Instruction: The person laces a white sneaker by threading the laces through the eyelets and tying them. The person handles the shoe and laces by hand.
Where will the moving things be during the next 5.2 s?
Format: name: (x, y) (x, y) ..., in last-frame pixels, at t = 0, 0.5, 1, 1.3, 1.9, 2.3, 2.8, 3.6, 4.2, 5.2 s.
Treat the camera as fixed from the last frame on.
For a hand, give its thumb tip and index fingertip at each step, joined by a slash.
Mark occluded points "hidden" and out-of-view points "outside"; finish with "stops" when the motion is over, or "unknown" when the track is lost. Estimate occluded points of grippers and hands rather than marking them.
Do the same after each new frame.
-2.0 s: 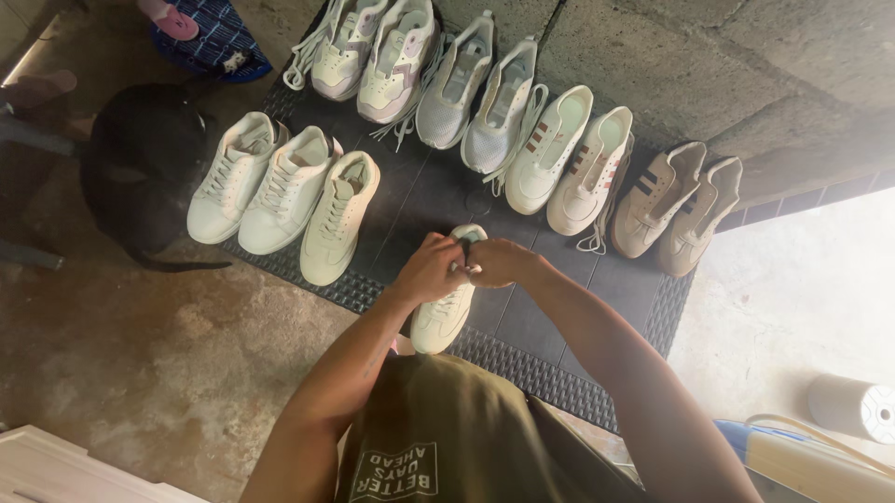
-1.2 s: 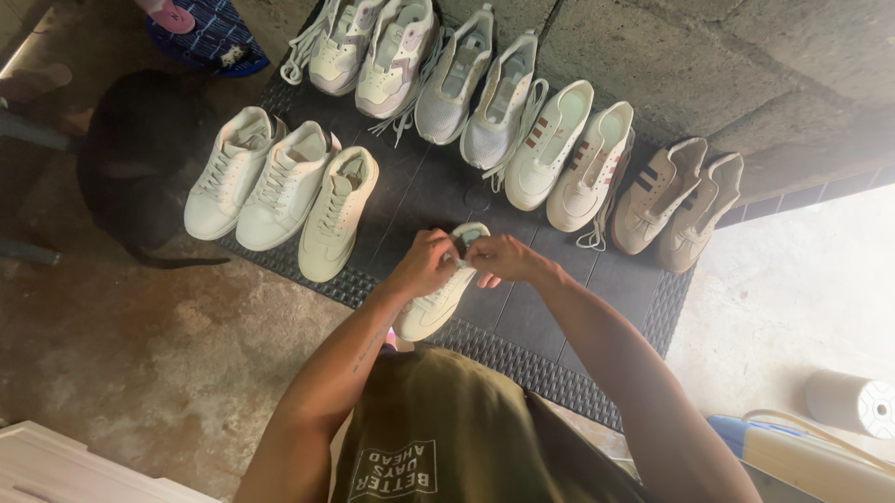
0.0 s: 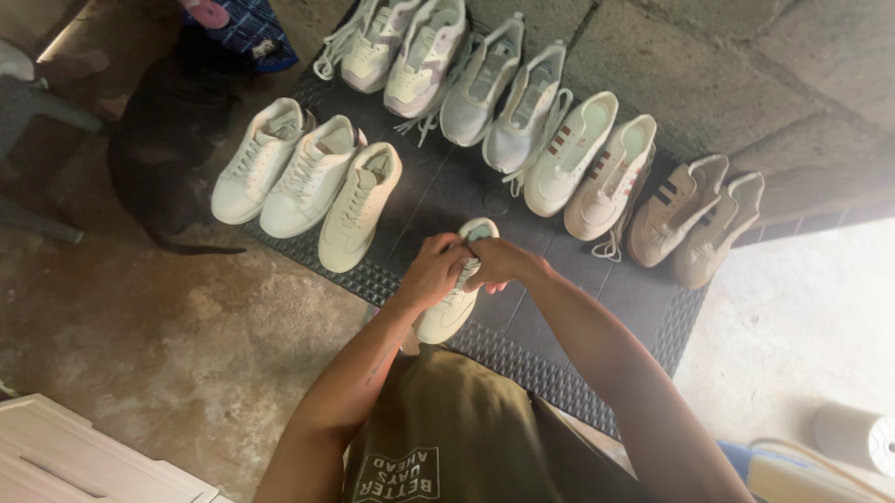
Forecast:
cream laced sneaker: (456, 286) (426, 229) (417, 219) (410, 190) (452, 130) stops
white and lilac sneaker: (425, 56) (425, 56) (425, 56) (425, 56) (421, 37) (419, 33) (423, 4) (554, 174) (590, 239) (540, 77)
white and lilac sneaker: (379, 39) (379, 39) (379, 39) (379, 39) (379, 39) (379, 39) (379, 39) (379, 39) (379, 39) (404, 4)
left hand: (464, 262)/(469, 255) (424, 272)/(411, 229) (416, 264)/(402, 219) (422, 184)/(398, 145) (409, 76)/(389, 79) (402, 83)/(398, 96) (407, 62)/(404, 65) (553, 191)/(550, 171) (577, 248)/(563, 226) (398, 32)/(380, 13)
right hand: (472, 289)/(469, 268) (433, 246)/(434, 215) (427, 231)/(426, 193) (457, 174)/(459, 145) (437, 67)/(459, 50) (425, 25)/(443, 36) (451, 10)/(453, 24) (576, 200)/(579, 193) (592, 245)/(623, 237) (398, 41)/(427, 37)

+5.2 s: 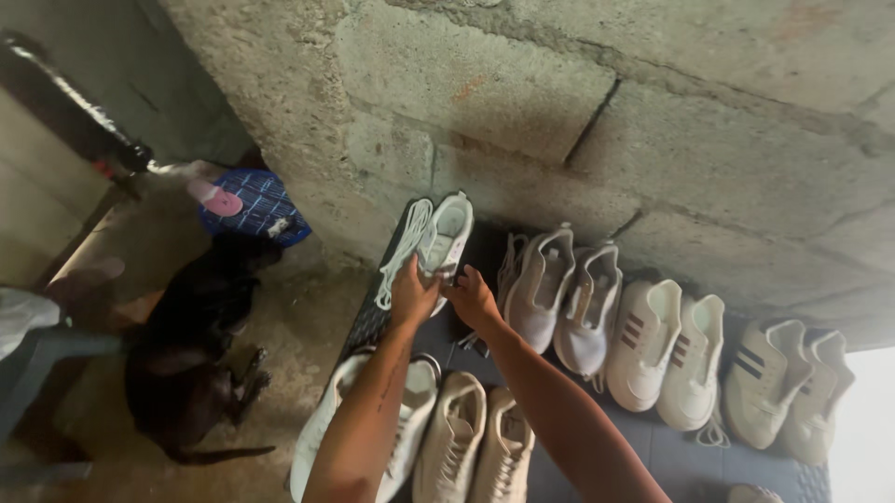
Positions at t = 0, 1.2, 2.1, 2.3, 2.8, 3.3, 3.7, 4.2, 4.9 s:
white and lilac sneaker: (752, 495) (752, 495) (752, 495) (752, 495) outside outside outside stops
white and lilac sneaker: (443, 249) (544, 362) outside outside stops
white shoelace: (404, 249) (404, 249) (404, 249) (404, 249) (404, 249) (404, 249) (404, 249) (382, 271) (379, 244)
left hand: (440, 276)/(413, 253) (539, 381)/(518, 341) outside/(639, 473) outside outside outside (618, 418)/(595, 381) (401, 316)/(373, 289) (400, 314)/(392, 296)
right hand: (443, 288)/(468, 265) (555, 399)/(566, 355) outside outside outside outside (633, 459)/(655, 407) (409, 307)/(432, 286) (392, 277)/(418, 262)

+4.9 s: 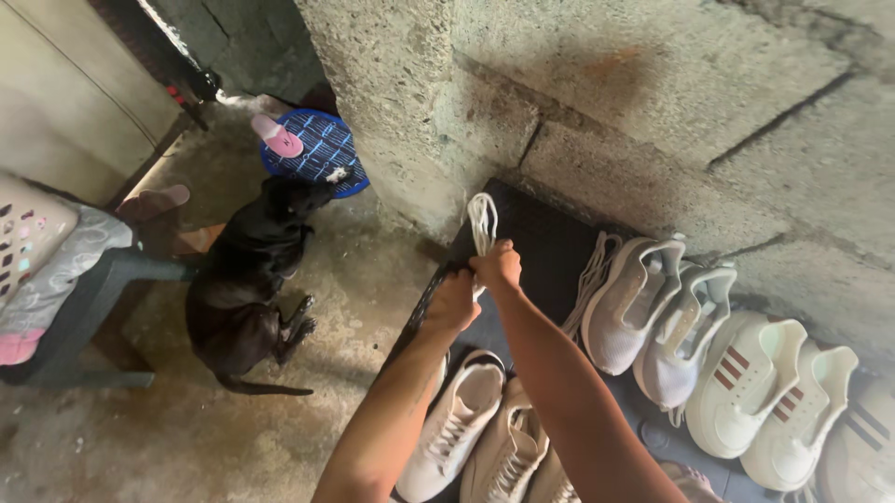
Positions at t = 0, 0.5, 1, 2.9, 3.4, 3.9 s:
white shoelace: (482, 235) (544, 303) outside hidden hidden outside
left hand: (473, 302)/(467, 281) (551, 381)/(558, 354) outside unknown
right hand: (470, 260)/(499, 248) (539, 302)/(530, 298) outside outside outside outside

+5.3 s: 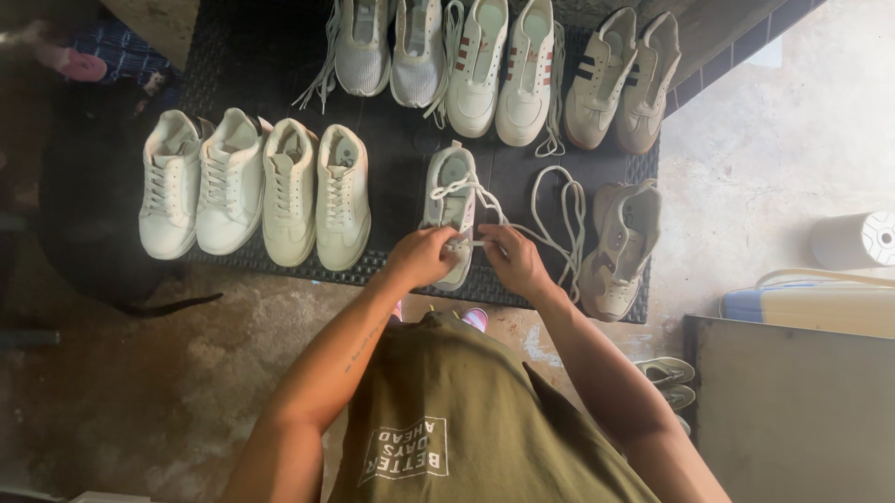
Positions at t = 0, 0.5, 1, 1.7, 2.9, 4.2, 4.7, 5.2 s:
white shoelace: (478, 196) (473, 198) (474, 197) (474, 198) (479, 196) (472, 193) (471, 195) (346, 215)
left hand: (458, 255)/(459, 236) (446, 260)/(444, 250) (440, 256)/(445, 249) (441, 254)/(442, 247) (447, 256)/(443, 251) (430, 248)/(427, 244) (432, 248)/(434, 245) (190, 178)/(188, 173)
right hand: (482, 246)/(480, 233) (470, 258)/(469, 252) (466, 261)/(464, 251) (455, 258)/(453, 246) (458, 257)/(458, 245) (448, 254)/(447, 243) (449, 253)/(448, 243) (457, 250)/(457, 236)

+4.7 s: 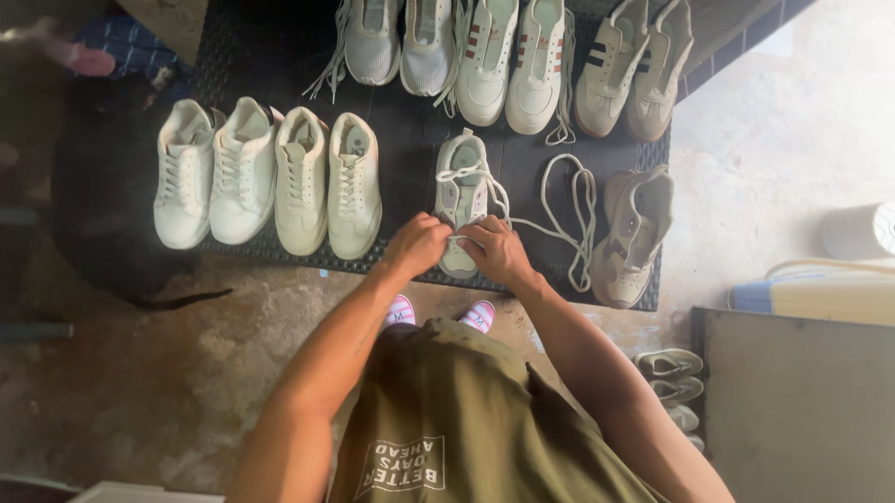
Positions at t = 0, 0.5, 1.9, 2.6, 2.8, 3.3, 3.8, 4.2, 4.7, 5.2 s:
white and lilac sneaker: (461, 204) (466, 199) (387, 163) (387, 163) (387, 163) (387, 163) (387, 163) (387, 163) (387, 163) (393, 147)
white shoelace: (484, 184) (358, 202) outside outside outside (452, 9) (448, 17) outside outside outside
left hand: (444, 237)/(445, 234) (202, 163)/(201, 157) outside outside outside outside outside (440, 53)/(429, 63) (410, 166)/(405, 165) (436, 195)/(435, 179)
right hand: (461, 243)/(460, 232) (470, 239)/(469, 225) outside outside outside outside outside outside outside outside

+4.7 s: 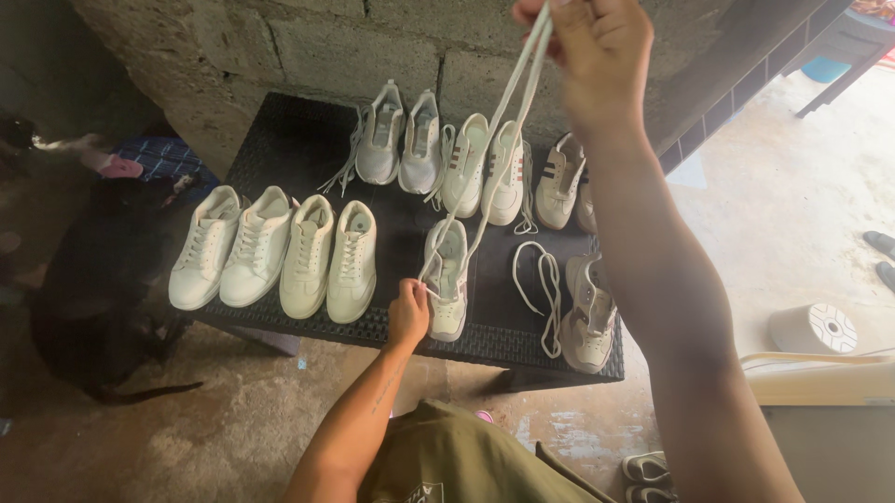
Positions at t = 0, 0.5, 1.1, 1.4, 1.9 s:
left hand: (427, 289)/(423, 288) (451, 313)/(450, 299) (455, 306)/(453, 297) (460, 312)/(456, 306) (449, 312)/(449, 296)
right hand: outside/(536, 0) outside outside outside outside

